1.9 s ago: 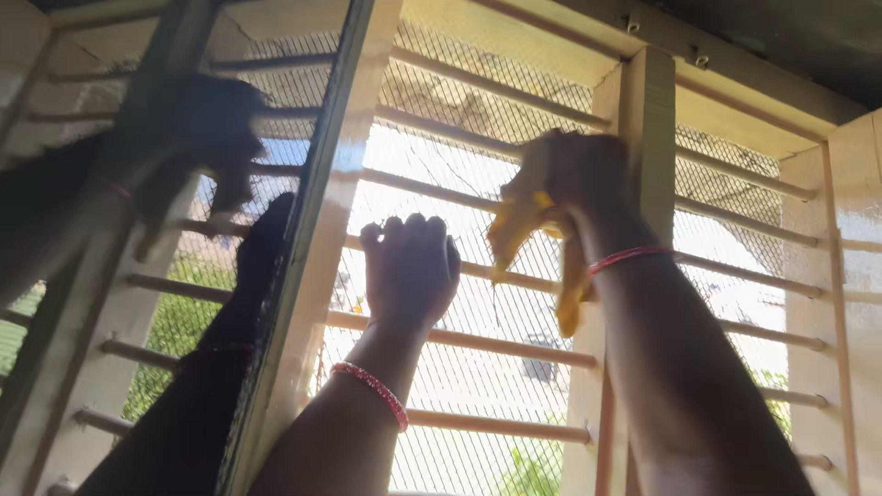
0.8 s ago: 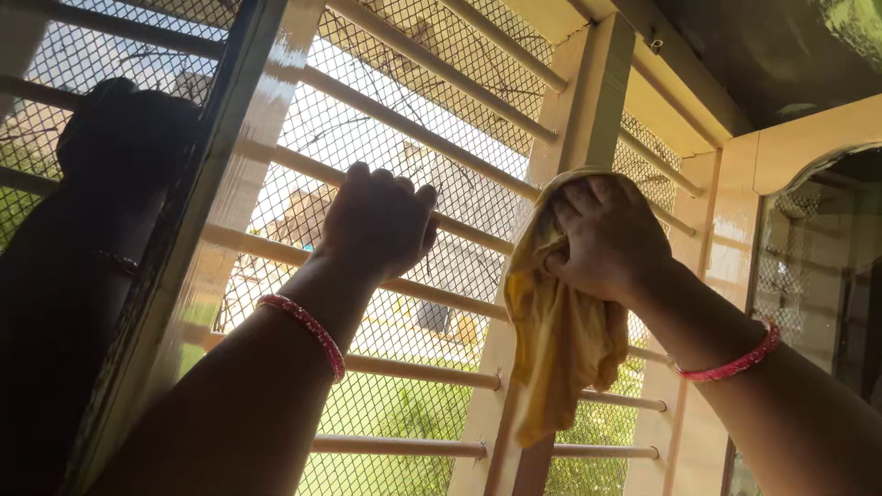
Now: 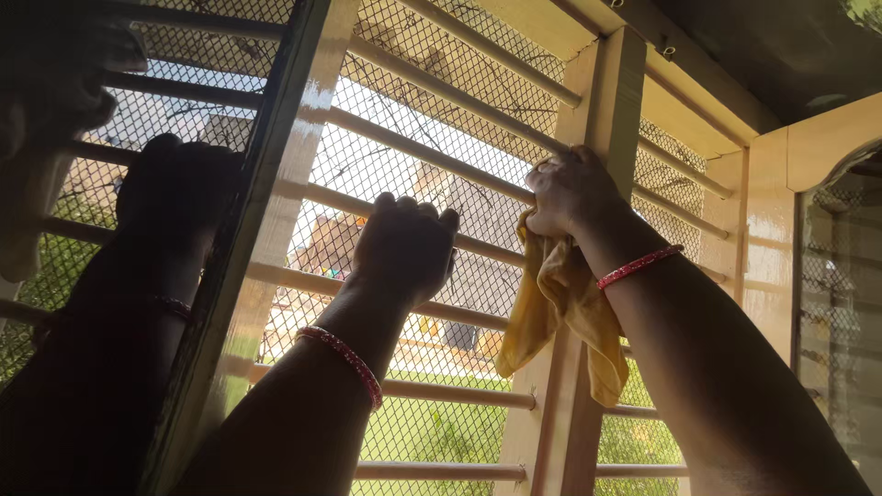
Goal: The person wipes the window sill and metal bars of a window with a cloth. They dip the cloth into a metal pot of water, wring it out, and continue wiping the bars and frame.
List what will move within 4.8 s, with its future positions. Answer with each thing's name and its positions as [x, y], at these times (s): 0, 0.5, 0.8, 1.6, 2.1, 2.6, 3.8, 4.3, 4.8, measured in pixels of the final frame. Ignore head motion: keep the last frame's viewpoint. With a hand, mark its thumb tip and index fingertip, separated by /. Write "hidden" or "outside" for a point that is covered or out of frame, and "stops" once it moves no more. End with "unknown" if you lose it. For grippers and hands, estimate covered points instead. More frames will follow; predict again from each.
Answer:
yellow cloth: [562, 289] [573, 282] [573, 315] [584, 314] [572, 212] [559, 319] [431, 296] [384, 199] [403, 203]
left hand: [454, 244]/[436, 227] [446, 234]/[436, 225] [453, 244]/[437, 229] [447, 240]/[438, 230] [449, 241]/[437, 229] [453, 248]/[435, 232] [416, 175]/[416, 143] [416, 149]/[399, 104] [433, 181]/[441, 128]
right hand: [535, 216]/[537, 179] [537, 224]/[536, 167] [557, 251]/[551, 199] [571, 234]/[575, 187] [580, 141]/[588, 90] [551, 242]/[554, 213] [510, 288]/[524, 224] [504, 301]/[517, 237] [510, 297]/[520, 241]

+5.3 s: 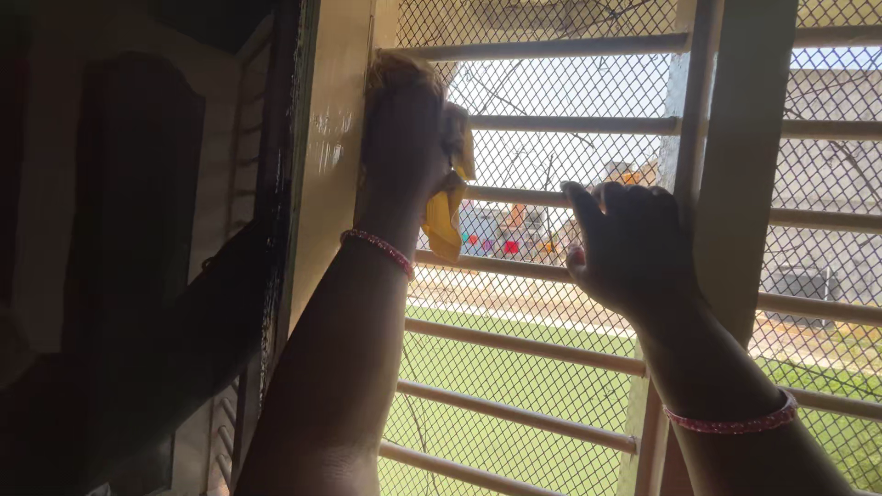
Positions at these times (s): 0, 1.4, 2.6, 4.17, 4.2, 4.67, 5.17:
yellow cloth: [444, 172] [452, 142] [451, 138] [395, 250] [397, 247] [396, 234] [401, 249]
left hand: [439, 145]/[417, 114] [446, 114]/[418, 103] [428, 143]/[421, 108] [352, 157]/[387, 169] [351, 157]/[384, 166] [348, 155]/[382, 157] [398, 214]/[394, 185]

